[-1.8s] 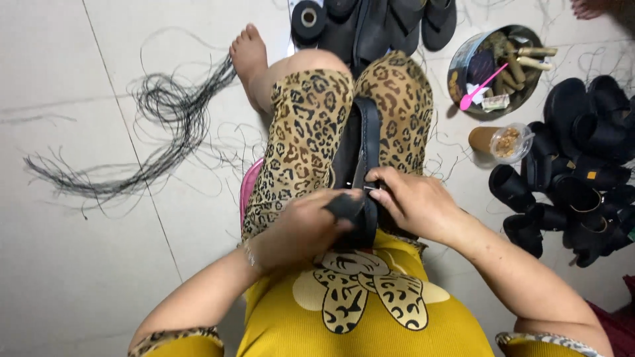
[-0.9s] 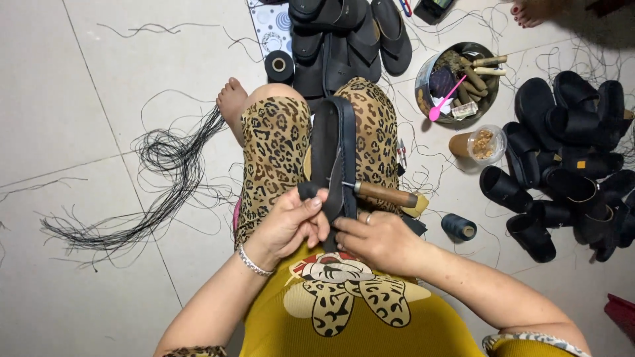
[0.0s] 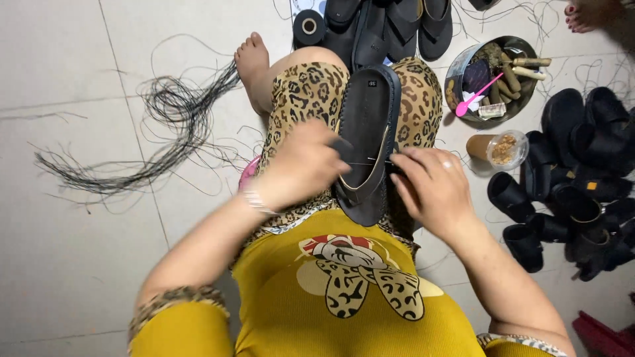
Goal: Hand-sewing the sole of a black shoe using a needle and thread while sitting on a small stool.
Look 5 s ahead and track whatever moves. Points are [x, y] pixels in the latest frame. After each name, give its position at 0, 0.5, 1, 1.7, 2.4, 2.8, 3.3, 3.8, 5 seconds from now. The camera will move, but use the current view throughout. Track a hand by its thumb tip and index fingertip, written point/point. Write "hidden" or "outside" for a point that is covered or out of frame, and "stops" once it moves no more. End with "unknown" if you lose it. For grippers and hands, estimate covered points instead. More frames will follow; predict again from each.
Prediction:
black thong sandal: [369, 145] [369, 143] [368, 138] [370, 139] [372, 138] [378, 136] [376, 138] [372, 160] [368, 142]
wooden-handled sewing awl: [405, 167] [399, 165] [406, 165] [415, 166] [419, 167] [421, 168] hidden hidden hidden
left hand: [337, 160]/[329, 160] [366, 162]/[357, 165] [305, 117]/[309, 104] [369, 184]/[349, 187] [337, 176]/[329, 180] [362, 166]/[353, 170] [351, 155]/[346, 146] [383, 178]/[360, 188] [215, 48]/[229, 81]
right hand: [397, 178]/[395, 161] [397, 173]/[390, 165] [437, 193]/[424, 171] [413, 179]/[390, 168] [387, 174]/[384, 167] [418, 177]/[402, 164] [394, 187]/[395, 179] [406, 185]/[399, 177] [448, 133]/[446, 170]

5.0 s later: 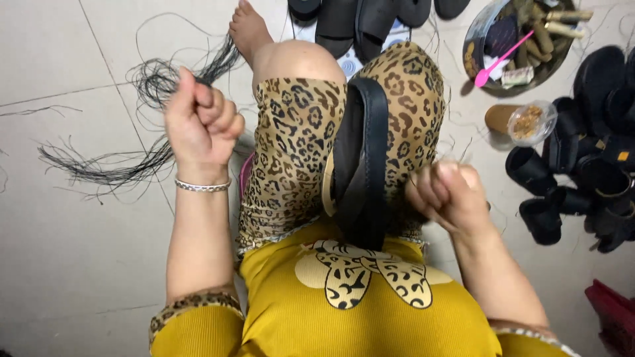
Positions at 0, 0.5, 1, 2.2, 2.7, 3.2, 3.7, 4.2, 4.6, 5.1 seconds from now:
black thong sandal: [361, 164] [366, 165] [368, 159] [364, 159] [361, 156] [356, 159] [352, 152] [360, 168] stops
wooden-handled sewing awl: hidden [409, 194] [419, 190] [414, 192] [412, 188] [410, 184] [409, 180] [403, 190] hidden hidden
black sewing thread strand: hidden hidden hidden hidden [319, 205] [319, 205] hidden hidden hidden [346, 183]
left hand: [178, 69]/[199, 108] [344, 216]/[346, 202] [362, 277]/[346, 259] [354, 281]/[372, 253] [352, 294]/[374, 259] [351, 294]/[376, 258] [354, 291]/[385, 239] [342, 201]/[349, 197] [356, 200]/[343, 203] [325, 203]/[328, 198]
right hand: [450, 162]/[447, 195] [415, 206]/[393, 185] [435, 209]/[397, 181] [415, 194]/[394, 168] [430, 193]/[403, 162] [423, 190]/[400, 163] [398, 188]/[392, 158] [386, 190]/[374, 158] [404, 196]/[388, 172] [421, 209]/[420, 217]

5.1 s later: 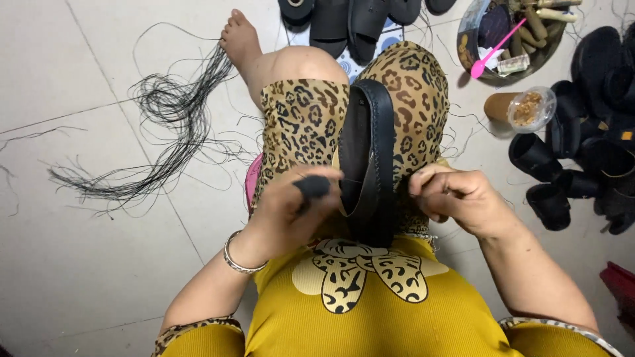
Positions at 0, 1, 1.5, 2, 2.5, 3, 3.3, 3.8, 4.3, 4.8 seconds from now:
wooden-handled sewing awl: hidden hidden hidden hidden hidden hidden [406, 195] [389, 188] [392, 188] [436, 193]
black sewing thread strand: [351, 179] [361, 177] [373, 174] hidden hidden hidden hidden hidden hidden [388, 183]
left hand: [333, 199]/[335, 193] [376, 291]/[349, 264] [360, 258]/[374, 227] [312, 219]/[323, 223] outside [257, 157]/[256, 163] [369, 212]/[353, 217] [375, 209]/[350, 215] [350, 191]/[351, 177] [276, 150]/[285, 131]
right hand: [427, 198]/[427, 206] [413, 176]/[414, 164] [449, 152]/[439, 160] [584, 137]/[589, 123] [459, 179]/[431, 212] [455, 172]/[444, 149] [423, 197]/[389, 180] [383, 192]/[381, 177] [383, 195]/[383, 170] [427, 203]/[424, 187]

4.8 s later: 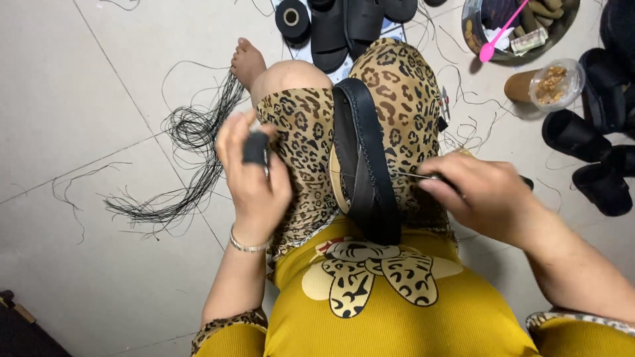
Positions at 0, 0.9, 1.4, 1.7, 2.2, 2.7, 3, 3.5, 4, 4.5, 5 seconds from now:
black thong sandal: [363, 162] [361, 161] [364, 162] [364, 162] [364, 162] [364, 162] [364, 162] [364, 162] [364, 162] [364, 162] [380, 152]
wooden-handled sewing awl: [437, 179] [394, 179] [440, 173] [442, 177] [447, 184] [624, 143] outside hidden hidden hidden [419, 170]
black sewing thread strand: [387, 175] [385, 173] [384, 173] [388, 175] [394, 178] [392, 174] [520, 144] hidden hidden hidden hidden
left hand: [271, 154]/[277, 135] [331, 217]/[329, 218] [344, 183]/[343, 158] [296, 154]/[285, 136] [313, 161]/[310, 146] [314, 173]/[320, 162] [193, 152]/[191, 154] [333, 196]/[315, 202] [251, 155]/[296, 162] [226, 117]/[248, 146] [377, 200]/[336, 205]
right hand: [428, 190]/[424, 175] [379, 180]/[385, 177] [438, 176]/[426, 158] [436, 197]/[448, 202] [410, 183]/[409, 175] [418, 171]/[411, 163] outside outside [411, 187]/[405, 174] [451, 127]/[449, 141] [430, 180]/[402, 163]

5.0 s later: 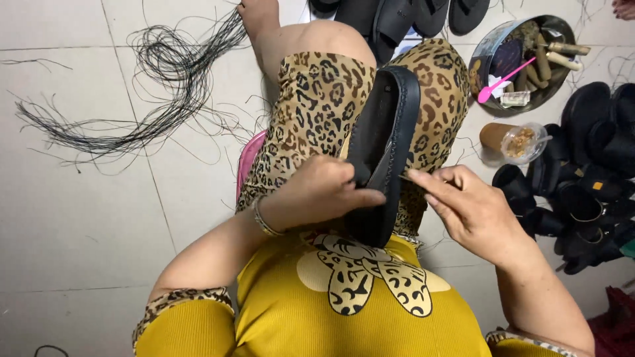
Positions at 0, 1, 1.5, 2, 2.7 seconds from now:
black thong sandal: [382, 155] [399, 144] [396, 142] [398, 151] [383, 152]
left hand: [381, 201]/[336, 195] [372, 190]/[372, 212] [386, 195]/[367, 205] [369, 192]/[363, 200] [327, 190]/[330, 170]
right hand: [431, 197]/[415, 173] [444, 187]/[415, 168] [412, 181]/[416, 164] [416, 183]/[414, 157] [489, 183]/[476, 182]

